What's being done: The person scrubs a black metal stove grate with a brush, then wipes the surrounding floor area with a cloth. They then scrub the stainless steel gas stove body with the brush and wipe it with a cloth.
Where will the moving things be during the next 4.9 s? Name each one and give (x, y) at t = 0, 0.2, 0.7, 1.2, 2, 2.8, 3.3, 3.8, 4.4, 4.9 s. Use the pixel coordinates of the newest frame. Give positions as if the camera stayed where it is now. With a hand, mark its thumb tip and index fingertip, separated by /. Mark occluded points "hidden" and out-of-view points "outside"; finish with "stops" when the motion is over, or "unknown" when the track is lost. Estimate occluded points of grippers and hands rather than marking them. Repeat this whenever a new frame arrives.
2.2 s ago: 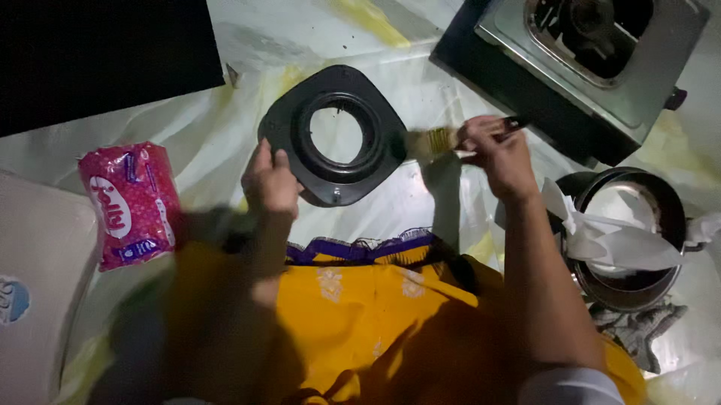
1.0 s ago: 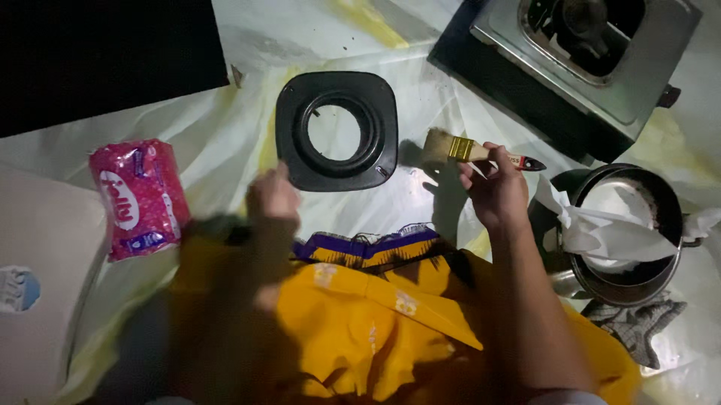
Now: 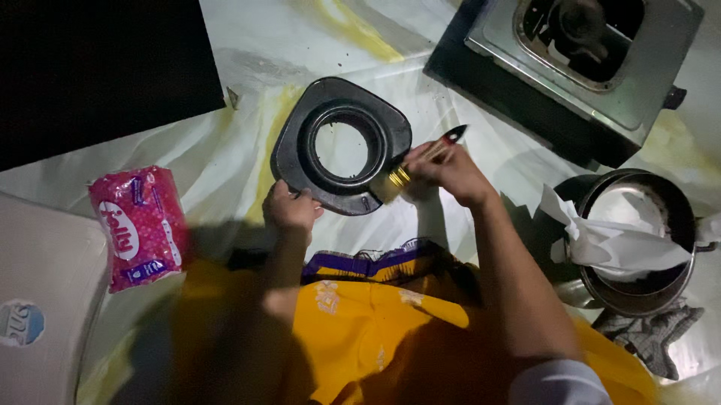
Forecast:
black metal stove grate: (341, 146) (338, 140) (336, 143) (336, 143) (339, 129) (342, 132) (345, 134) (354, 126) (350, 123) (345, 132)
wooden-handled paint brush: (417, 165) (446, 131) (456, 98) (433, 119) (341, 154) (336, 110) (374, 72) (340, 125) (348, 168) (400, 186)
left hand: (308, 191)/(302, 183) (303, 189)/(298, 181) (301, 190)/(297, 178) (301, 187)/(295, 176) (304, 180)/(278, 162) (305, 179)/(280, 163) (307, 176)/(285, 159) (313, 173)/(292, 152) (308, 164)/(310, 158) (314, 171)/(308, 160)
right hand: (412, 166)/(412, 161) (437, 127)/(437, 122) (447, 95)/(450, 87) (424, 117)/(424, 116) (334, 153)/(335, 148) (329, 107)/(330, 102) (360, 70)/(365, 62) (325, 133)/(327, 123) (339, 170)/(341, 163) (388, 185)/(390, 182)

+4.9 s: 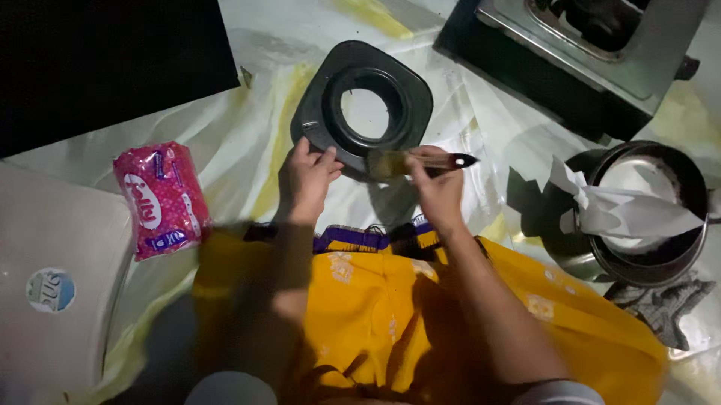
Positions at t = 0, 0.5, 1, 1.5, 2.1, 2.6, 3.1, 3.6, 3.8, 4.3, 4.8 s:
wooden-handled paint brush: (420, 163) (425, 161) (428, 160) (471, 121) (450, 121) (449, 81) (407, 43) (341, 72) (337, 79) (364, 66) (420, 48)
left hand: (333, 149)/(326, 139) (331, 152)/(324, 141) (329, 150)/(324, 142) (327, 151)/(321, 143) (327, 152)/(316, 142) (325, 152)/(300, 137) (326, 151)/(305, 134) stops
right hand: (409, 162)/(410, 159) (422, 158)/(422, 155) (426, 157)/(425, 151) (462, 121)/(463, 114) (443, 117)/(443, 115) (437, 77)/(439, 71) (399, 43)/(403, 31) (341, 80)/(339, 67) (327, 86)/(329, 75) (351, 61)/(354, 56) (415, 40)/(420, 37)

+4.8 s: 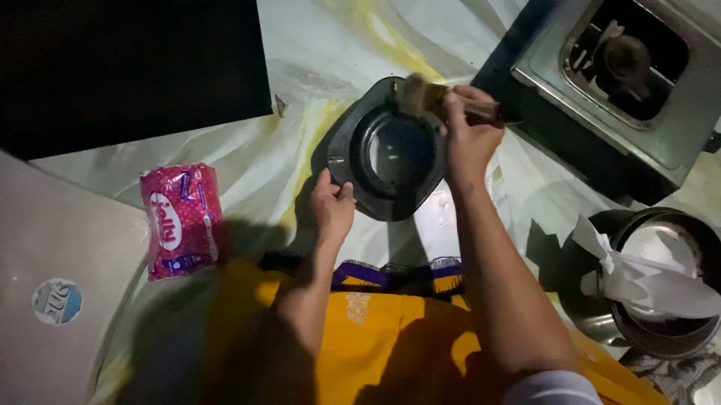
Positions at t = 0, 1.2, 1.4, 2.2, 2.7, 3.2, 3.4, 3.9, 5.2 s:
wooden-handled paint brush: (453, 105) (475, 106) (486, 135) (450, 203) (393, 201) (381, 172) (381, 150) (398, 184) (445, 206)
left hand: (349, 185)/(329, 168) (347, 185)/(330, 167) (347, 185)/(333, 170) (349, 187)/(327, 169) (343, 179)/(347, 174) (338, 173)/(337, 162) (340, 175)/(343, 170) (338, 173)/(335, 164) (341, 181)/(338, 164)
right hand: (450, 98)/(453, 95) (464, 109)/(472, 101) (475, 132)/(479, 125) (436, 202)/(442, 194) (385, 200)/(389, 193) (368, 168)/(371, 159) (379, 149)/(379, 143) (391, 183)/(393, 178) (437, 204)/(440, 196)

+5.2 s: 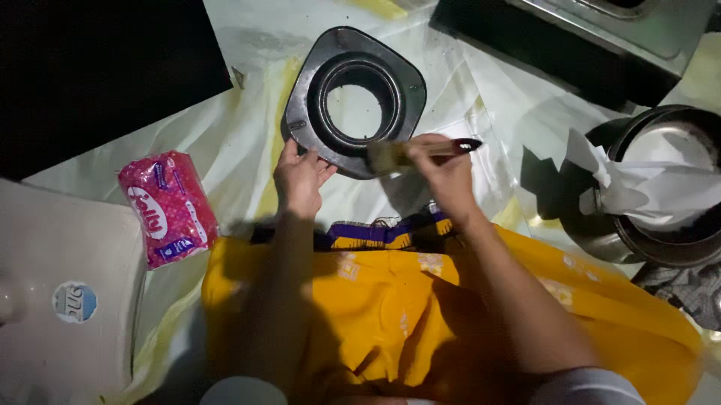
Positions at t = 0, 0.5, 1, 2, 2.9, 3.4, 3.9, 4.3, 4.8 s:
wooden-handled paint brush: (421, 152) (405, 162) (410, 143) (327, 98) (403, 19) (443, 59) (470, 59) (450, 86) (468, 86)
left hand: (314, 147)/(309, 130) (314, 151)/(308, 134) (316, 151)/(313, 135) (325, 148)/(306, 123) (315, 145)/(292, 128) (313, 147)/(301, 132) (312, 150)/(289, 139) (313, 152)/(306, 138) (312, 149)/(305, 135)
right hand: (412, 152)/(415, 143) (402, 165)/(402, 159) (403, 147)/(404, 139) (336, 122)/(315, 95) (397, 13)/(401, 5) (437, 52)/(443, 52) (456, 58)/(460, 55) (444, 79)/(447, 75) (454, 85)/(456, 81)

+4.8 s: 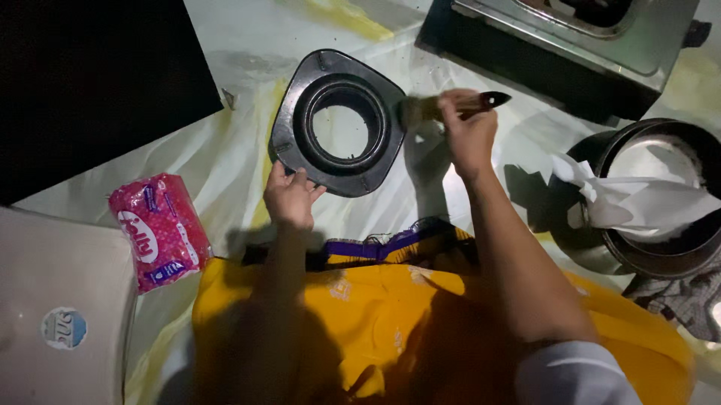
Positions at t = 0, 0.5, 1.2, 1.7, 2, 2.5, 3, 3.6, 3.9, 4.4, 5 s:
black metal stove grate: (339, 123) (340, 122) (339, 122) (338, 123) (338, 124) (348, 122) (350, 121) (354, 111) (354, 111) (356, 113) (347, 114)
wooden-handled paint brush: (451, 107) (443, 123) (403, 159) (403, 156) (407, 153) (395, 162) (412, 170) (350, 163) (336, 134) (360, 93) (382, 26)
left hand: (303, 168)/(295, 155) (302, 170)/(295, 155) (305, 169)/(297, 153) (306, 167)/(300, 155) (305, 170)/(298, 159) (310, 173)/(317, 173) (299, 167)/(302, 159) (303, 167)/(302, 161) (305, 165)/(302, 161) (305, 164)/(301, 157) (302, 160)/(300, 154)
right hand: (438, 106)/(440, 102) (431, 121)/(430, 118) (399, 158)/(400, 154) (394, 155)/(395, 151) (400, 151)/(399, 148) (391, 162)/(389, 159) (405, 165)/(406, 163) (336, 162)/(341, 159) (327, 131)/(329, 126) (349, 90)/(348, 87) (369, 22)/(375, 21)

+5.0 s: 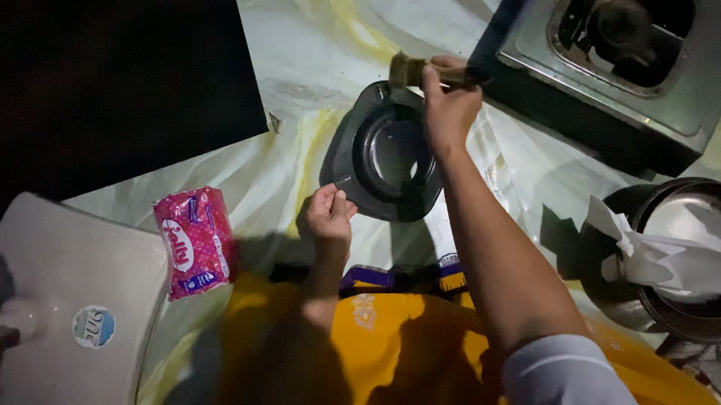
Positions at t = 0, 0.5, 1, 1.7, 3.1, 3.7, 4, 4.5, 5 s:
black metal stove grate: (390, 151) (389, 152) (383, 153) (357, 156) (363, 149) (369, 144) (371, 144) (369, 148) (371, 153)
wooden-handled paint brush: (437, 74) (460, 90) (472, 121) (473, 107) (474, 136) (368, 134) (355, 132) (410, 199) (426, 197)
left hand: (341, 192)/(339, 185) (335, 195)/(331, 187) (327, 193)/(322, 185) (301, 187)/(296, 176) (310, 184)/(302, 172) (319, 183)/(312, 170) (318, 181)/(307, 167) (319, 183)/(310, 170) (319, 189)/(315, 177)
right hand: (425, 70)/(430, 68) (457, 87)/(461, 83) (465, 117)/(466, 113) (462, 105)/(464, 100) (460, 131)/(463, 125) (353, 131)/(354, 125) (341, 131)/(344, 124) (404, 202)/(405, 197) (418, 194)/(419, 186)

